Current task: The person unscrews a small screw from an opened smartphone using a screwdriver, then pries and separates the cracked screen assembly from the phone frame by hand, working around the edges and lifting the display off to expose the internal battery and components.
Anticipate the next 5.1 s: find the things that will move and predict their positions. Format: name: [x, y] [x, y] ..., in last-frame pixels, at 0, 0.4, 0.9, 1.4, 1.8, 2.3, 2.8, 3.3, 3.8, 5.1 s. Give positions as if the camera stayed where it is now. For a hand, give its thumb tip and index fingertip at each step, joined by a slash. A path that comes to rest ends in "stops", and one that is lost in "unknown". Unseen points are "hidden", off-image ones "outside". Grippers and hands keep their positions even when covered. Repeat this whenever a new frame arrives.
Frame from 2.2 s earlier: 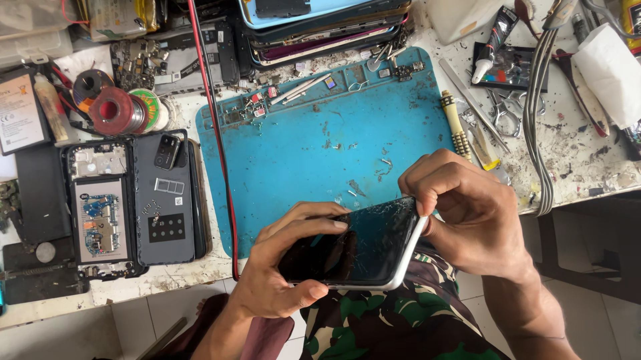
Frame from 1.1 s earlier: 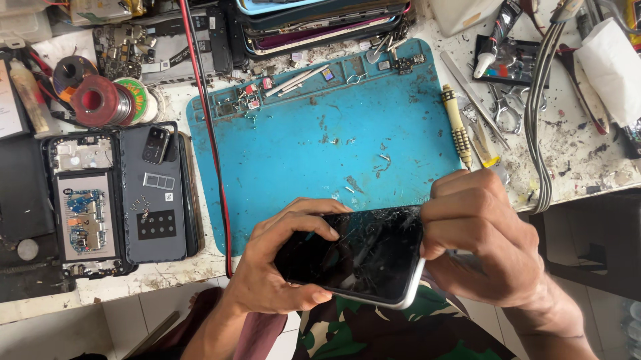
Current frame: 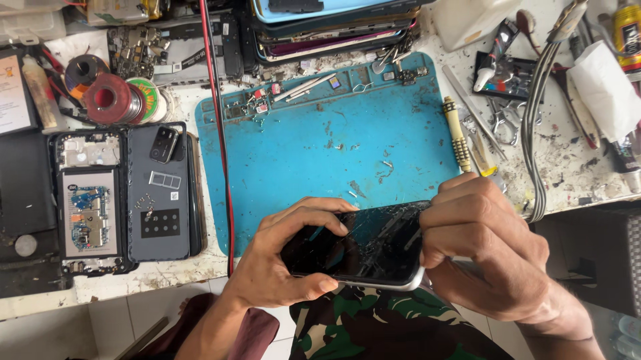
smartphone with cracked screen and exposed battery: [355, 246] [355, 246] [355, 237] [360, 219] [335, 189] [245, 198] [256, 204] [333, 209] [333, 230] [313, 215]
silver phone housing frame: [357, 249] [357, 249] [357, 240] [365, 225] [337, 186] [246, 192] [257, 198] [337, 205] [336, 228] [332, 208]
tiny silver metal piece: [352, 194] [352, 194] [352, 194] [352, 194] [352, 194] [352, 194] [399, 156] [404, 139] stops
left hand: [339, 288]/[339, 231] [336, 288]/[340, 232] [335, 283]/[340, 227] [334, 258]/[342, 212] [293, 192]/[333, 188] [181, 194]/[262, 177] [198, 205]/[269, 185] [298, 192]/[338, 209] [270, 168]/[337, 194] [232, 159]/[311, 184]
right hand: [425, 243]/[428, 244] [417, 245]/[429, 244] [424, 239]/[429, 238] [410, 222]/[433, 214] [395, 179]/[436, 120] [368, 206]/[374, 182] [402, 155]/[404, 152] [400, 205]/[425, 149] [395, 236]/[361, 170] [390, 193]/[343, 153]

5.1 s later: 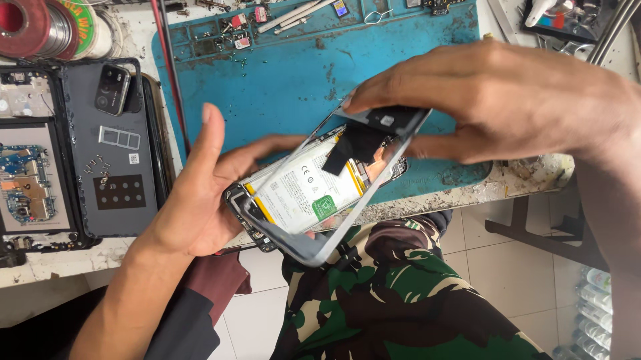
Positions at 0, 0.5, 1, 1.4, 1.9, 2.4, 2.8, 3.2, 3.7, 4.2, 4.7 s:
smartphone with cracked screen and exposed battery: [312, 185] [313, 179] [299, 178] [294, 184] [287, 191] [289, 185] [297, 186] [293, 190] [303, 181] [296, 182] [297, 192]
silver phone housing frame: [339, 178] [296, 115] [324, 114] [334, 115] [350, 105] [349, 103] [336, 111] [391, 58] [104, 133] [120, 132] [125, 141]
left hand: [205, 111]/[310, 145] [190, 209]/[279, 128] [192, 190]/[279, 149] [191, 197]/[269, 183] [201, 199]/[264, 185] [202, 190]/[262, 186] [192, 199]/[270, 172] [209, 210]/[263, 100] [286, 200]/[275, 95] [282, 206]/[276, 101] [280, 211]/[271, 114]
right hand: [412, 160]/[355, 106] [366, 97]/[349, 48] [389, 133]/[393, 123] [351, 143]/[348, 134] [353, 138]/[349, 128] [373, 139]/[365, 127] [394, 74]/[379, 40] outside [92, 71]/[51, 60] [102, 79]/[36, 69] [130, 85]/[54, 81]

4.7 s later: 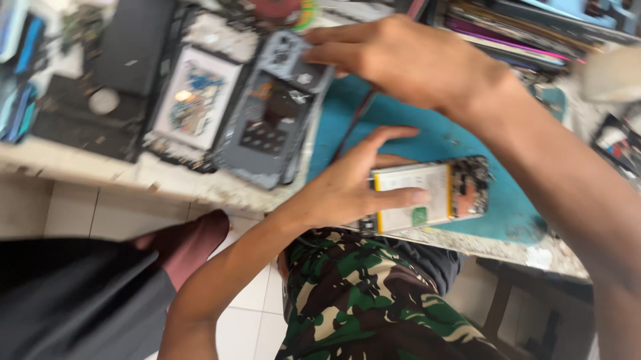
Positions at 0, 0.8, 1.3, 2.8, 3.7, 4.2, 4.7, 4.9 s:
smartphone with cracked screen and exposed battery: [423, 197] [420, 193] [408, 154] [342, 143] [338, 141] [371, 150] [445, 158] [452, 163]
tiny silver metal piece: [526, 161] [526, 161] [526, 161] [526, 161] [526, 161] [526, 161] [501, 150] [499, 156]
tiny silver metal piece: [488, 173] [488, 173] [488, 173] [488, 173] [488, 173] [480, 172] [494, 162] [493, 166]
left hand: [419, 204]/[414, 135] [397, 194]/[403, 130] [370, 174]/[346, 125] [336, 180]/[319, 126] [340, 184]/[321, 129] [349, 186]/[311, 146] [407, 198]/[412, 151] [410, 207]/[419, 163]
right hand: [347, 72]/[306, 47] [535, 170]/[543, 149] [510, 176]/[519, 161] [488, 180]/[509, 156] [490, 176]/[509, 167] [488, 174]/[500, 165] [499, 162]/[515, 164] [498, 165]/[521, 166]

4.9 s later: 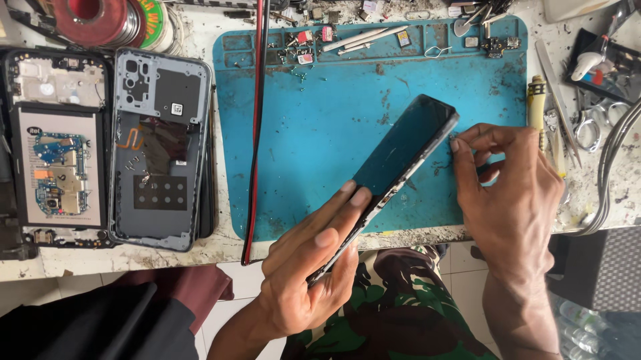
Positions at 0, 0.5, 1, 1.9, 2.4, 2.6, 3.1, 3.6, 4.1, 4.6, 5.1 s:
smartphone with cracked screen and exposed battery: [386, 185] [271, 203] outside [93, 261] [160, 256] [208, 249] [386, 249] [418, 260] [412, 279] [419, 287] [413, 284]
left hand: [355, 238]/[332, 216] [231, 270]/[157, 261] [65, 358]/outside [117, 315]/[74, 267] [164, 312]/[127, 229] [226, 300]/[166, 226] [407, 332]/[369, 219] [436, 292]/[404, 239] [437, 311]/[414, 256] [438, 321]/[417, 268] [436, 320]/[416, 267]
right hand: [456, 145]/[482, 144] [451, 148]/[460, 140] [176, 208]/[155, 198] [178, 169]/[151, 161] [237, 333]/[216, 290] [289, 336]/[276, 281] [441, 327]/[457, 293] [506, 302]/[496, 283] [500, 323]/[501, 308] [517, 337]/[521, 325] [504, 330]/[509, 323]

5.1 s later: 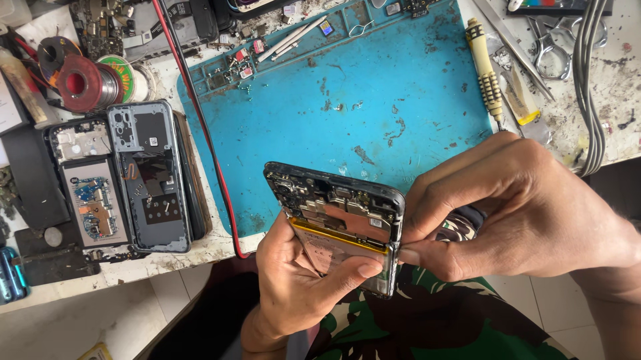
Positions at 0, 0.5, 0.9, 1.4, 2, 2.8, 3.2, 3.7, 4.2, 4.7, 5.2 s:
smartphone with cracked screen and exposed battery: [337, 232] [334, 228] [339, 225] [336, 224] [321, 225] [320, 228] [322, 227] [322, 228] [332, 230] [342, 232] [340, 230]
left hand: [373, 264]/[351, 219] [370, 259]/[347, 214] [368, 259]/[348, 205] [368, 257]/[348, 204] [361, 259]/[330, 215] [361, 265]/[329, 218] [362, 264]/[331, 216] [363, 266]/[331, 217] [365, 274]/[337, 215] [371, 276]/[346, 209] [368, 276]/[343, 210]
right hand: [421, 260]/[419, 251] [421, 259]/[416, 246] [419, 255]/[415, 244] [415, 254]/[412, 245] [407, 265]/[397, 244] [404, 270]/[395, 251] [403, 265]/[398, 251] [409, 268]/[398, 251] [416, 275]/[404, 260] [422, 278]/[410, 265] [419, 278]/[409, 264]

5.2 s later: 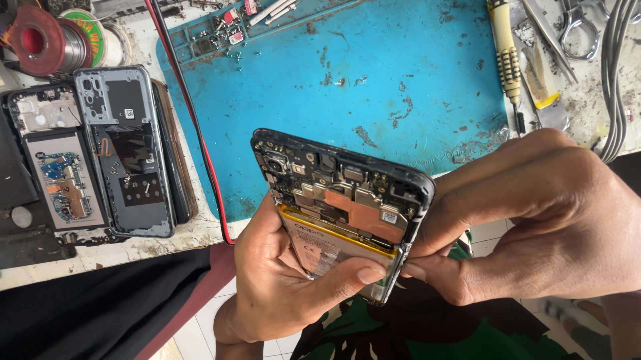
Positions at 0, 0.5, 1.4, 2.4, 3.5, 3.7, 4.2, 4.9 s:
smartphone with cracked screen and exposed battery: [339, 218] [340, 219] [345, 221] [335, 218] [373, 157] [357, 128] [358, 139] [329, 174]
left hand: [367, 268]/[342, 195] [367, 268]/[343, 196] [374, 270]/[348, 201] [366, 264]/[341, 196] [411, 242]/[339, 132] [361, 185]/[351, 128] [346, 184]/[353, 156] [355, 197]/[358, 147]
right hand: [425, 273]/[416, 257] [428, 258]/[424, 244] [431, 257]/[429, 246] [432, 251]/[430, 233] [416, 151]/[383, 132] [415, 149]/[396, 114] [400, 182]/[400, 145] [411, 186]/[433, 136]

